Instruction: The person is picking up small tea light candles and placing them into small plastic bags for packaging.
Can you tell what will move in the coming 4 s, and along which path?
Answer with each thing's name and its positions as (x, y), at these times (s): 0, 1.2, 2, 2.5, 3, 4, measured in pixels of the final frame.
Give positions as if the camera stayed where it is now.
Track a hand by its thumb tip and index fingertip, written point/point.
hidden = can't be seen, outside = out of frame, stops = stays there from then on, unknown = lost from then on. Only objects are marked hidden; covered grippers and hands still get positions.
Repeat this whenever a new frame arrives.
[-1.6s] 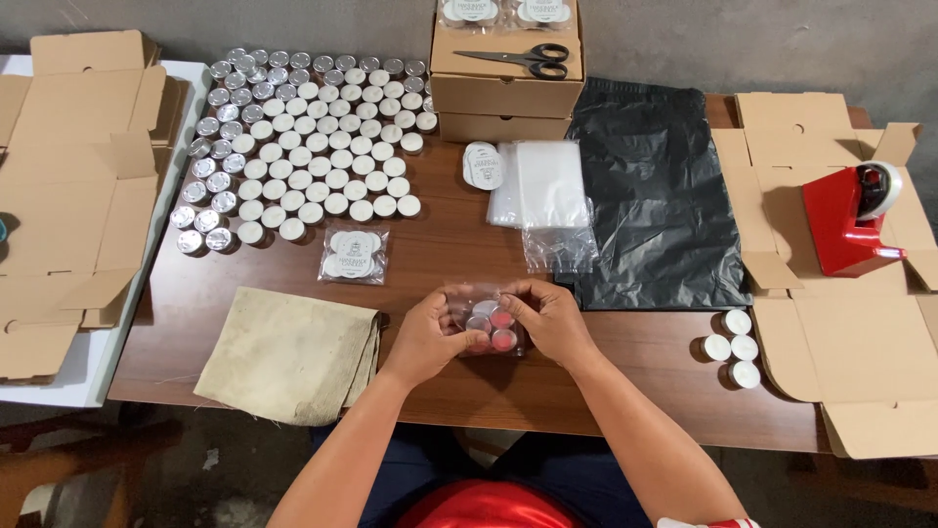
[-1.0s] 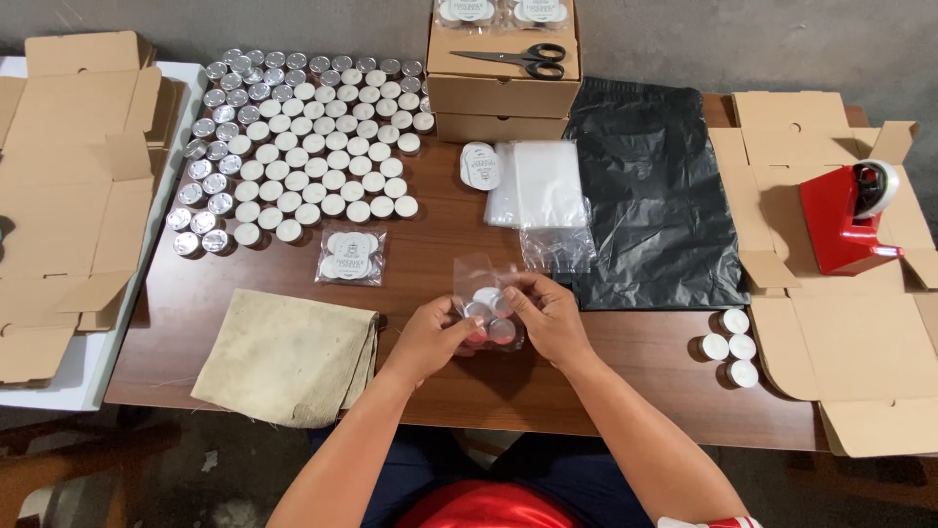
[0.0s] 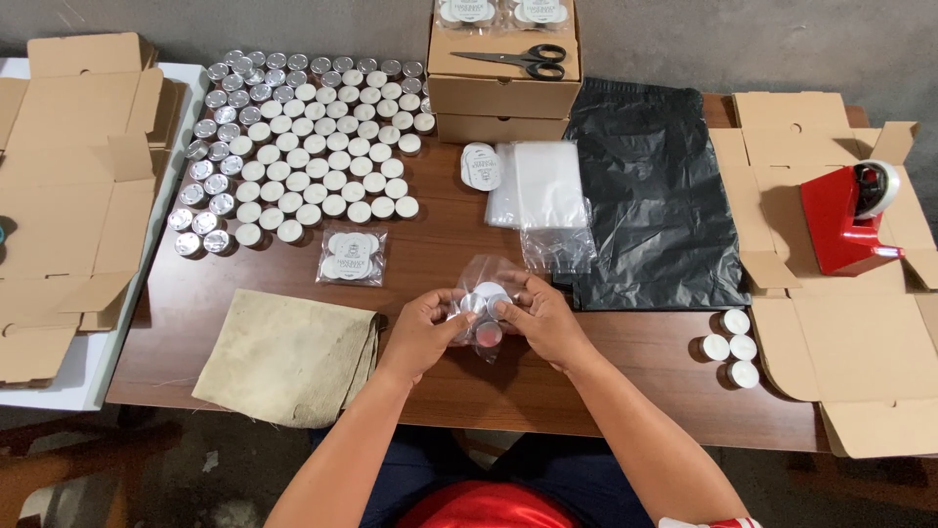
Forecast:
left hand: (473, 316)/(465, 295) (467, 297)/(475, 295) (459, 295)/(467, 291) (459, 316)/(462, 312) (454, 320)/(458, 319) (490, 355)/(480, 344)
right hand: (494, 303)/(496, 275) (500, 302)/(500, 279) (503, 302)/(497, 293) (513, 308)/(506, 303) (512, 324)/(508, 321) (515, 339)/(517, 342)

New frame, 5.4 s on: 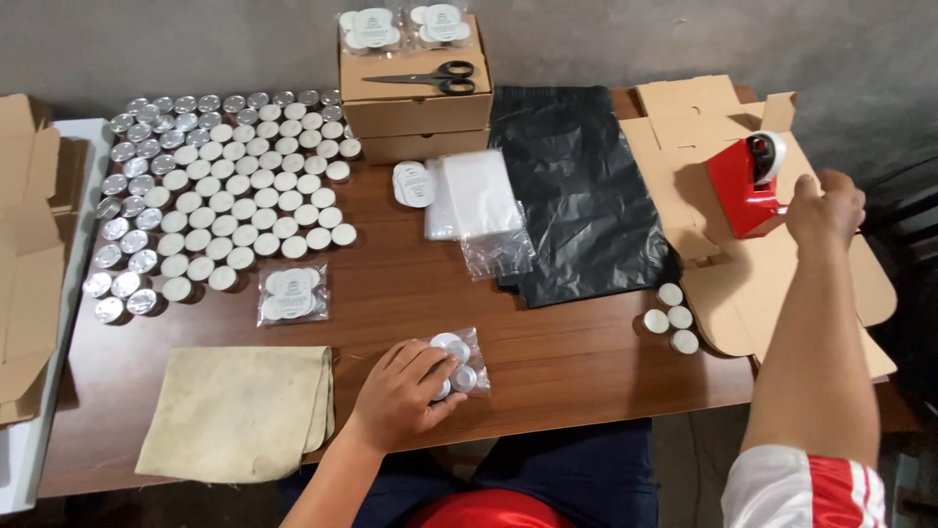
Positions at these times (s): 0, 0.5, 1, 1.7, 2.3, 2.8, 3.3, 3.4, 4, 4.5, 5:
left hand: (463, 393)/(457, 362) (463, 393)/(453, 361) (464, 393)/(452, 361) (459, 391)/(448, 361) (444, 379)/(435, 346) (445, 376)/(429, 352) (447, 377)/(434, 350) (448, 377)/(434, 348) (447, 402)/(425, 323) (430, 381)/(375, 329) (426, 379)/(416, 379)
right hand: (813, 176)/(824, 175) (778, 199)/(779, 201) (783, 223)/(793, 222) (720, 244)/(711, 244) (443, 360)/(450, 349) (444, 361)/(445, 335) (457, 371)/(461, 348) (453, 378)/(464, 356) (445, 394)/(434, 324) (410, 313)/(407, 295) (382, 311)/(382, 287)

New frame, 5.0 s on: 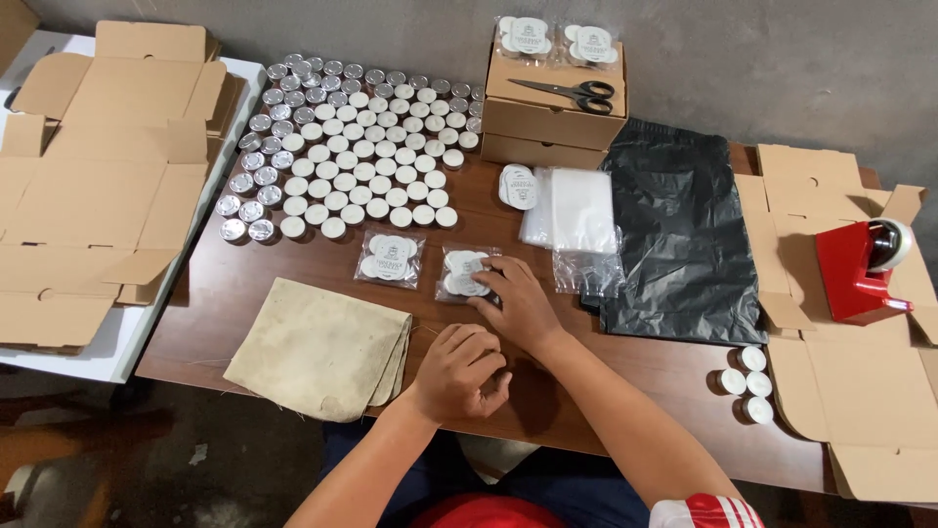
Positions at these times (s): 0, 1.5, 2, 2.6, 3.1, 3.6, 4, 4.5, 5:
left hand: (507, 371)/(497, 369) (492, 339)/(482, 326) (468, 282)/(485, 286) (469, 299)/(491, 302) (470, 296)/(495, 296) (473, 299)/(485, 300) (462, 297)/(473, 287) (464, 294)/(471, 275) (460, 294)/(467, 284)
right hand: (470, 297)/(476, 275) (444, 302)/(445, 245) (473, 326)/(488, 271) (493, 367)/(483, 290) (492, 362)/(488, 296) (482, 356)/(496, 260) (476, 338)/(494, 264) (471, 331)/(489, 273) (471, 321)/(483, 262)

